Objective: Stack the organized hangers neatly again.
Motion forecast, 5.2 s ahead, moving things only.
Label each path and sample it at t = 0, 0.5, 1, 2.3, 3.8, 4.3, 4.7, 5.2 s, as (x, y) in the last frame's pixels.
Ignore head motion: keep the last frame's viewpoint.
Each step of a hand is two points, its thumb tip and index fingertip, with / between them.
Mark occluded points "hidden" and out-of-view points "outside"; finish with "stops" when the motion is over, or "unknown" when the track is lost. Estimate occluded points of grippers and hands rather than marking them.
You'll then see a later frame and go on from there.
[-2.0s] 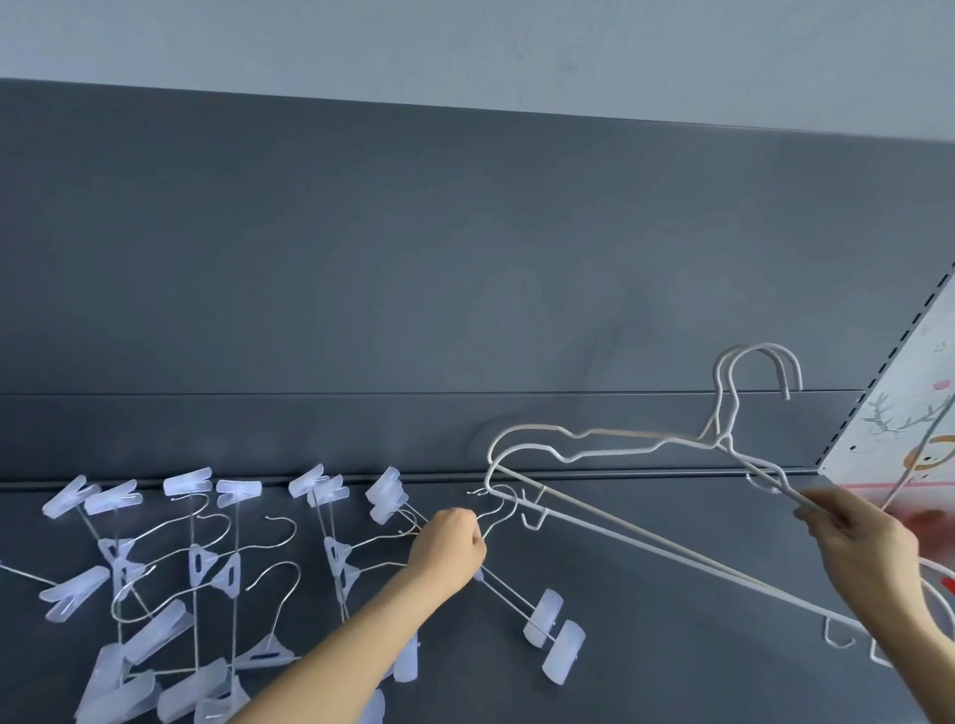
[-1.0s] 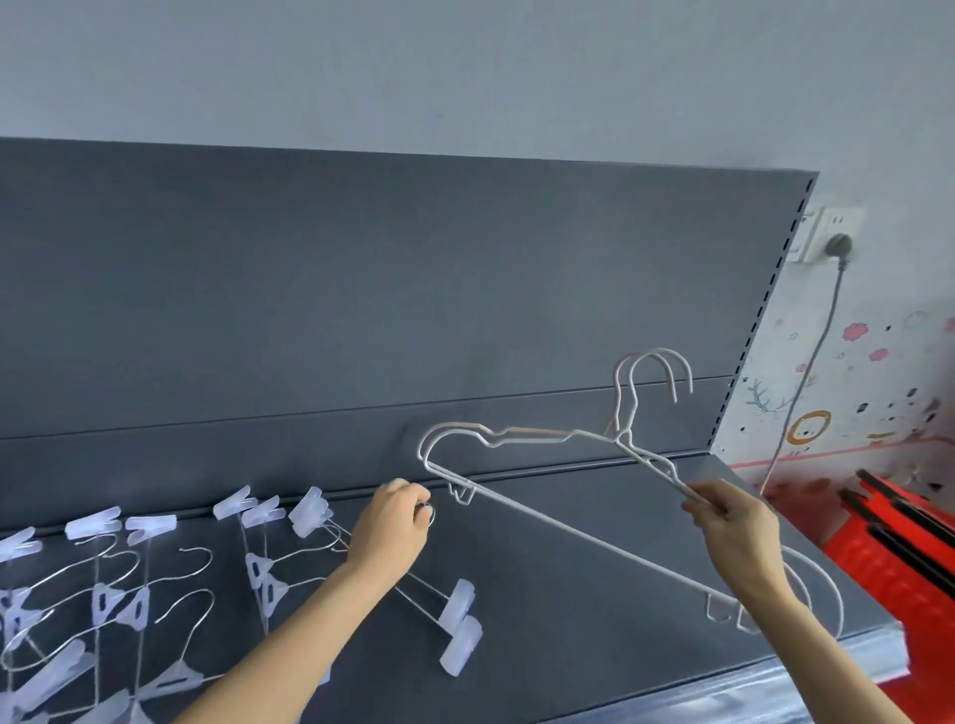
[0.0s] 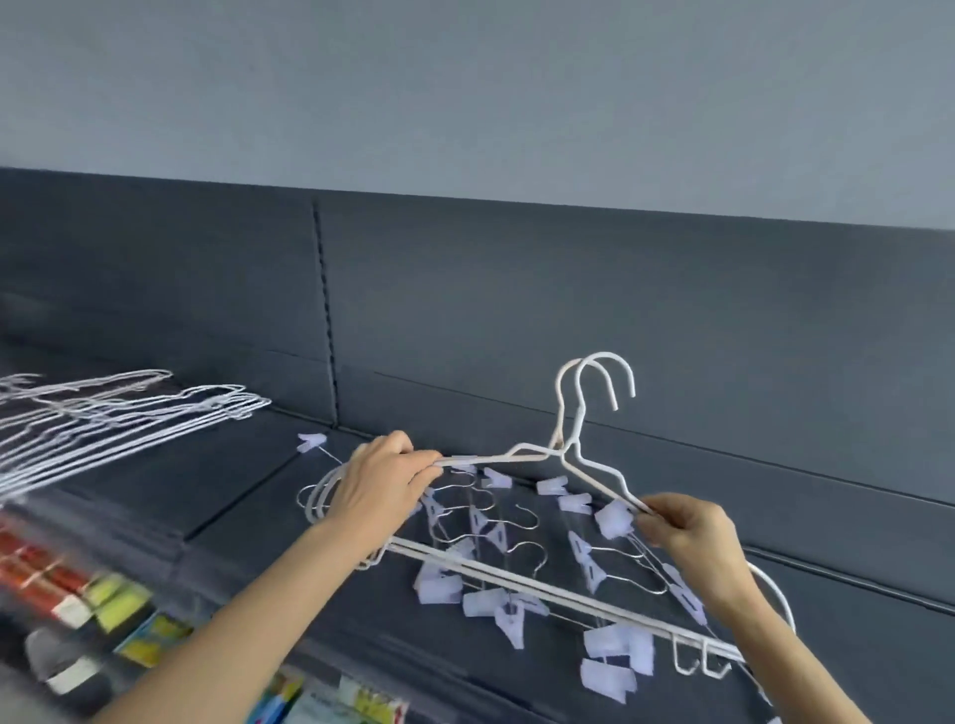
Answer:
pair of pale wire hangers: (552, 508) (168, 486) (44, 437) outside hidden hidden hidden hidden
stack of beige hangers: (75, 388) (75, 388) (75, 388) (75, 388) (75, 388) (27, 418) (64, 430) (55, 386)
left hand: (438, 462)/(441, 452) (19, 469)/(26, 486) outside outside (4, 408)/(2, 413) outside outside outside
right hand: (638, 522)/(630, 527) (263, 462)/(255, 477) (142, 403)/(141, 415) (107, 399)/(115, 390) (145, 416)/(154, 403) (68, 391)/(78, 382) (21, 378)/(34, 372) (29, 354)/(42, 346)

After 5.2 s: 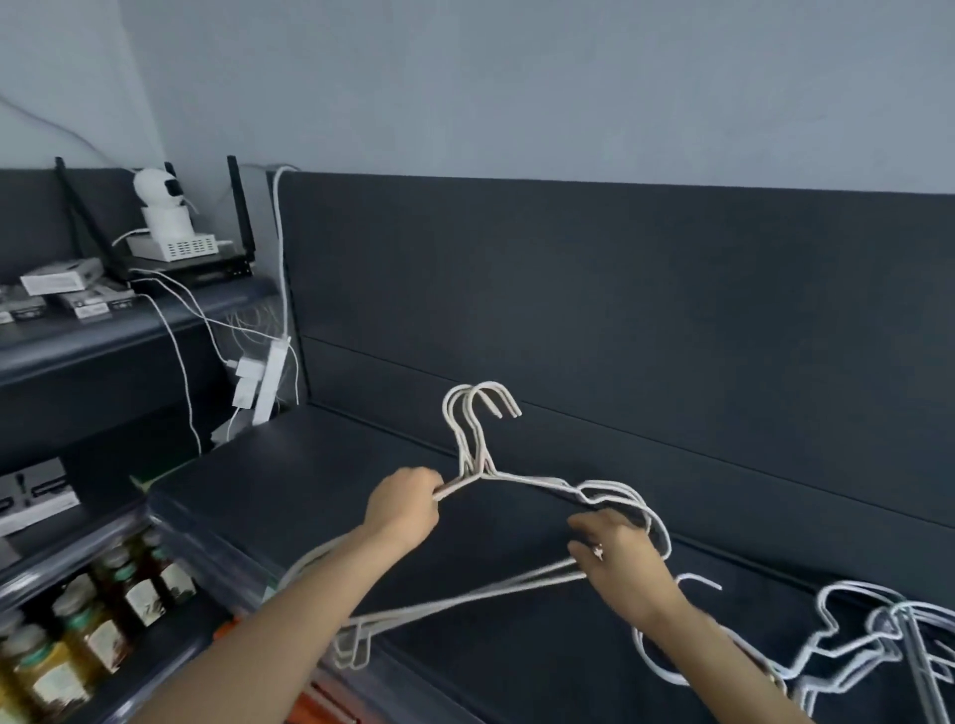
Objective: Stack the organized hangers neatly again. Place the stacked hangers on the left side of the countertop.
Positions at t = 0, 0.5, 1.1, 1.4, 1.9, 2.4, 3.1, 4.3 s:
stack of beige hangers: (480, 530) (449, 460) (450, 444) (449, 447) (449, 438) (440, 427) (387, 391) (376, 386)
left hand: (423, 494)/(437, 500) (414, 416)/(427, 407) (409, 410)/(421, 398) (408, 419)/(422, 401) (412, 412)/(427, 396) (414, 402)/(421, 395) (367, 374)/(375, 368) (376, 387)/(373, 365)
right hand: (572, 539)/(564, 512) (501, 450)/(507, 429) (506, 468)/(504, 437) (492, 460)/(503, 442) (501, 435)/(504, 411) (482, 416)/(491, 415) (420, 383)/(432, 383) (452, 415)/(467, 396)

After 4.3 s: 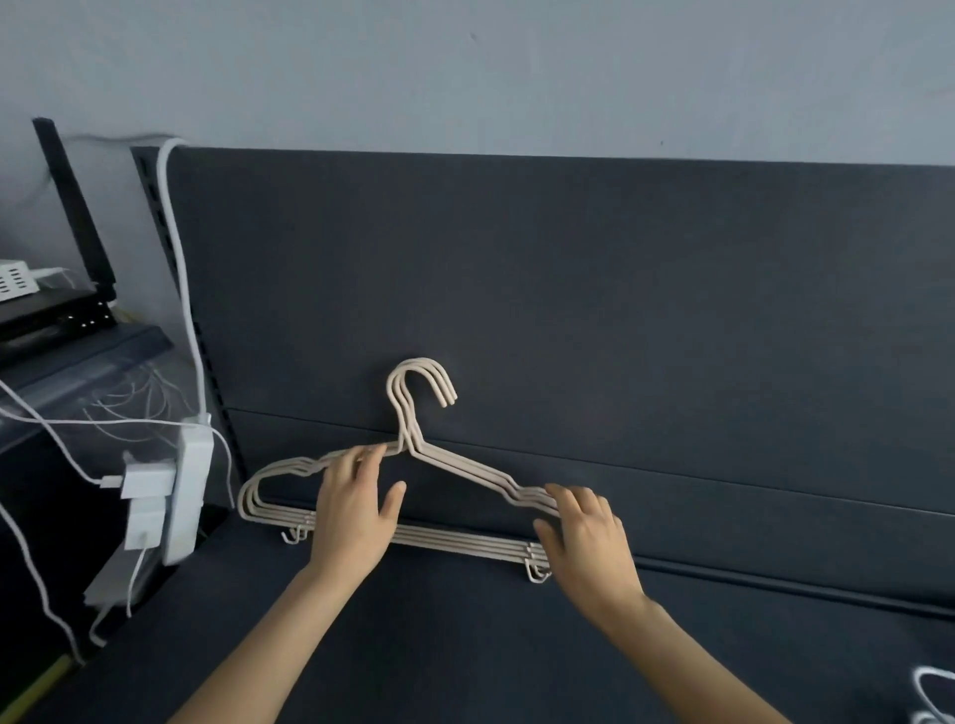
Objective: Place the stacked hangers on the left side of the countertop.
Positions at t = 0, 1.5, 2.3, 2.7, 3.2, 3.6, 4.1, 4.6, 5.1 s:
stack of white hangers: (934, 699) outside outside outside outside outside outside outside outside
left hand: (397, 483)/(380, 447) outside outside outside outside outside outside outside outside
right hand: (539, 510)/(544, 473) outside outside outside outside outside outside outside outside

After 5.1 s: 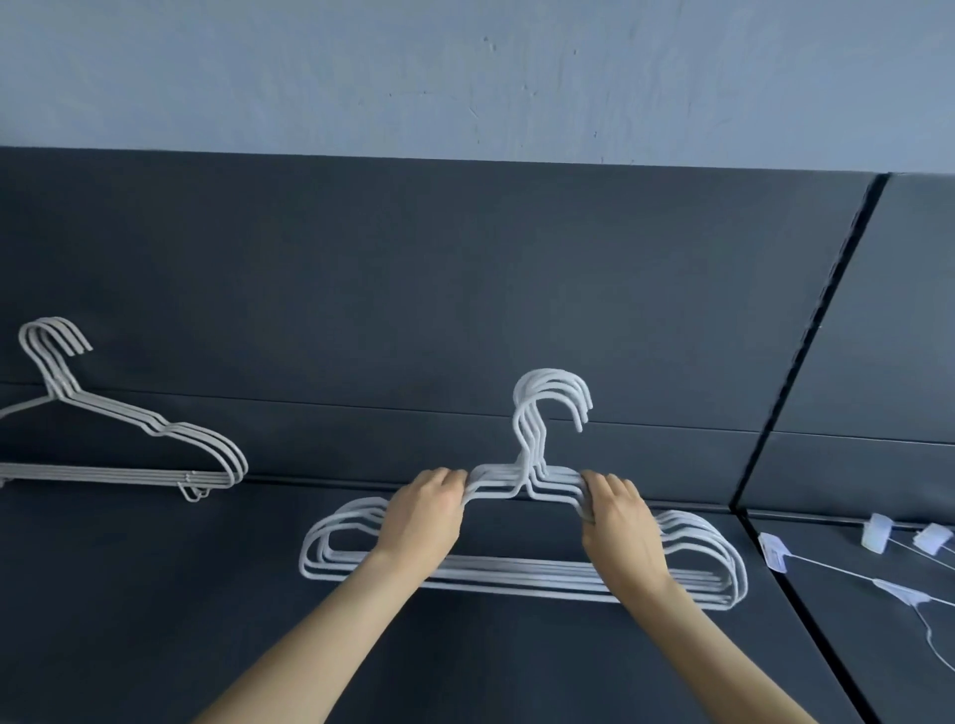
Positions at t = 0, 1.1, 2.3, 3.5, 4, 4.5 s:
stack of white hangers: (525, 530) (480, 571) (66, 524) (34, 469) (53, 470) (38, 475)
left hand: (455, 529)/(454, 509) (432, 534)/(422, 515) (20, 515)/(39, 448) outside (11, 455)/outside outside
right hand: (593, 527)/(583, 504) (521, 535)/(531, 530) (106, 493)/(135, 496) (54, 448)/(103, 441) (93, 487)/(129, 444) (108, 484)/(120, 446)

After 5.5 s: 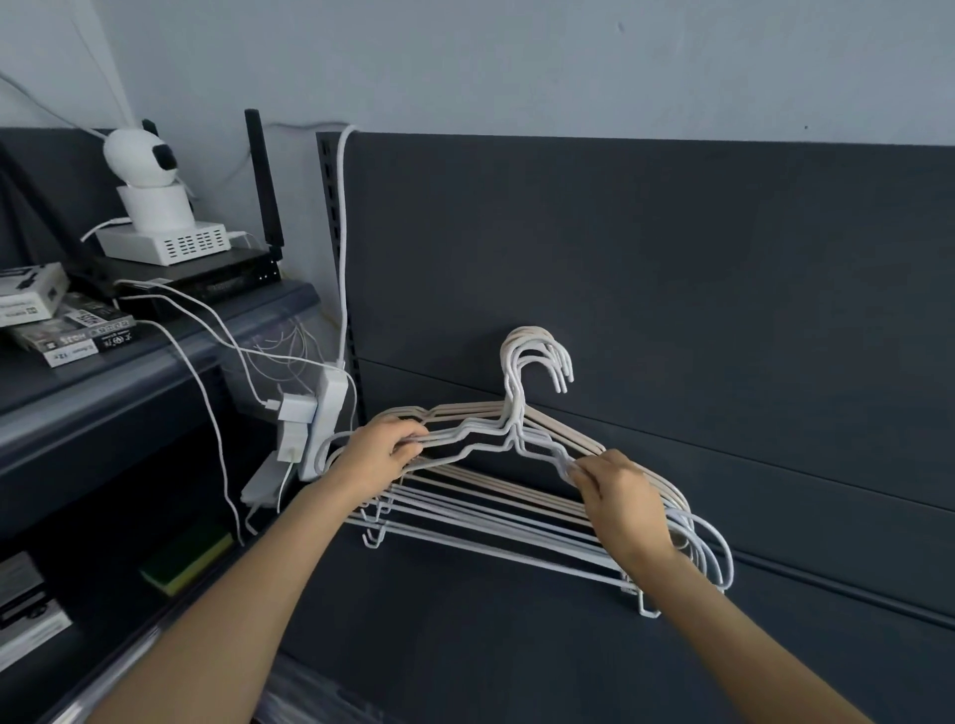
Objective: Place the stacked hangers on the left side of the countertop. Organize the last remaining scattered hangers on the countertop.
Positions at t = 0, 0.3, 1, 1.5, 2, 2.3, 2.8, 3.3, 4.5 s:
stack of white hangers: (510, 493) (511, 496) (512, 504) (508, 523) (504, 511) (499, 476) (500, 484) (507, 487) outside
left hand: (418, 442)/(429, 428) (417, 437)/(427, 424) (411, 426)/(422, 413) (416, 479)/(422, 458) (435, 480)/(443, 477) (439, 449)/(443, 424) (461, 458)/(446, 405) (475, 468)/(453, 408) outside
right hand: (575, 462)/(580, 482) (584, 479)/(602, 505) (598, 470)/(626, 498) (602, 543)/(598, 517) (580, 537)/(578, 490) (573, 494)/(569, 461) (565, 529)/(582, 469) (570, 539)/(587, 476) unknown

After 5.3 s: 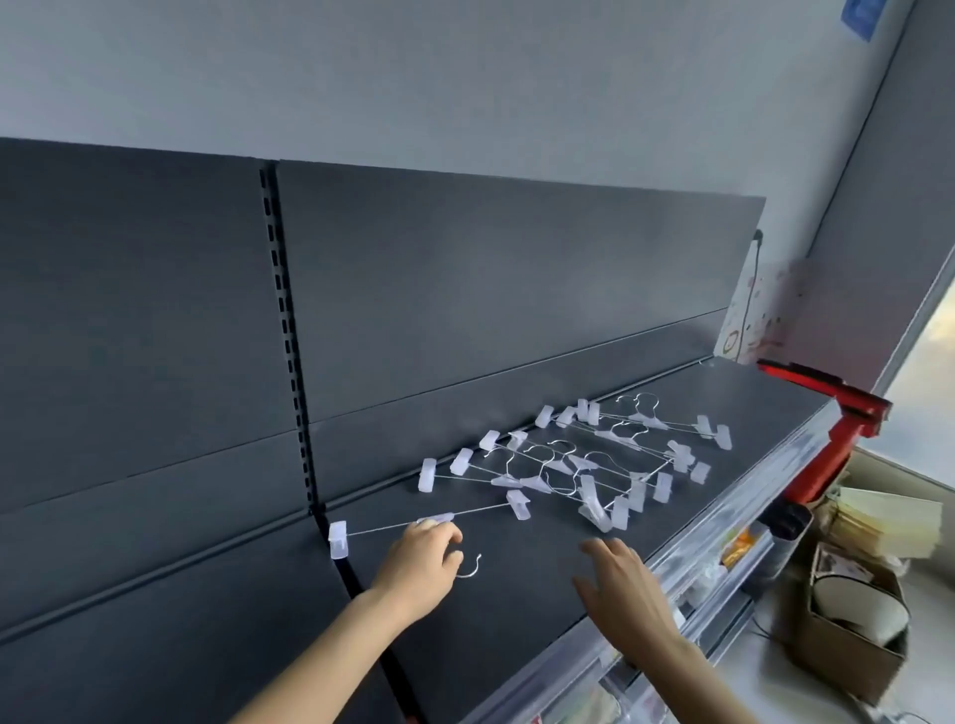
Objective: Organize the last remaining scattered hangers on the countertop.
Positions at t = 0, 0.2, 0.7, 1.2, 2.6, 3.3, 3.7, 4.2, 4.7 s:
clip hanger: (434, 519) (434, 519) (444, 506) (463, 577) (488, 568) stops
clip hanger: (507, 482) (507, 482) (507, 482) (507, 482) (521, 493) (511, 479) (507, 496) stops
clip hanger: (537, 485) (537, 485) (537, 485) (531, 485) (593, 423) (607, 444) (612, 467) (599, 486) (598, 466)
left hand: (455, 537)/(458, 525) (472, 553)/(468, 539) (460, 493)/(459, 507) (433, 500)/(453, 510) (514, 465)/(526, 473) (503, 451)/(518, 460) (501, 466)/(513, 475) (522, 471)/(513, 462) (502, 459)/(512, 475)
right hand: (577, 568)/(581, 543) (576, 526)/(574, 512) (545, 481)/(540, 475) (535, 488)/(522, 482) (600, 430)/(583, 420) (609, 448)/(625, 451) (615, 471)/(633, 463) (615, 480)/(627, 485) (608, 472)/(629, 470)

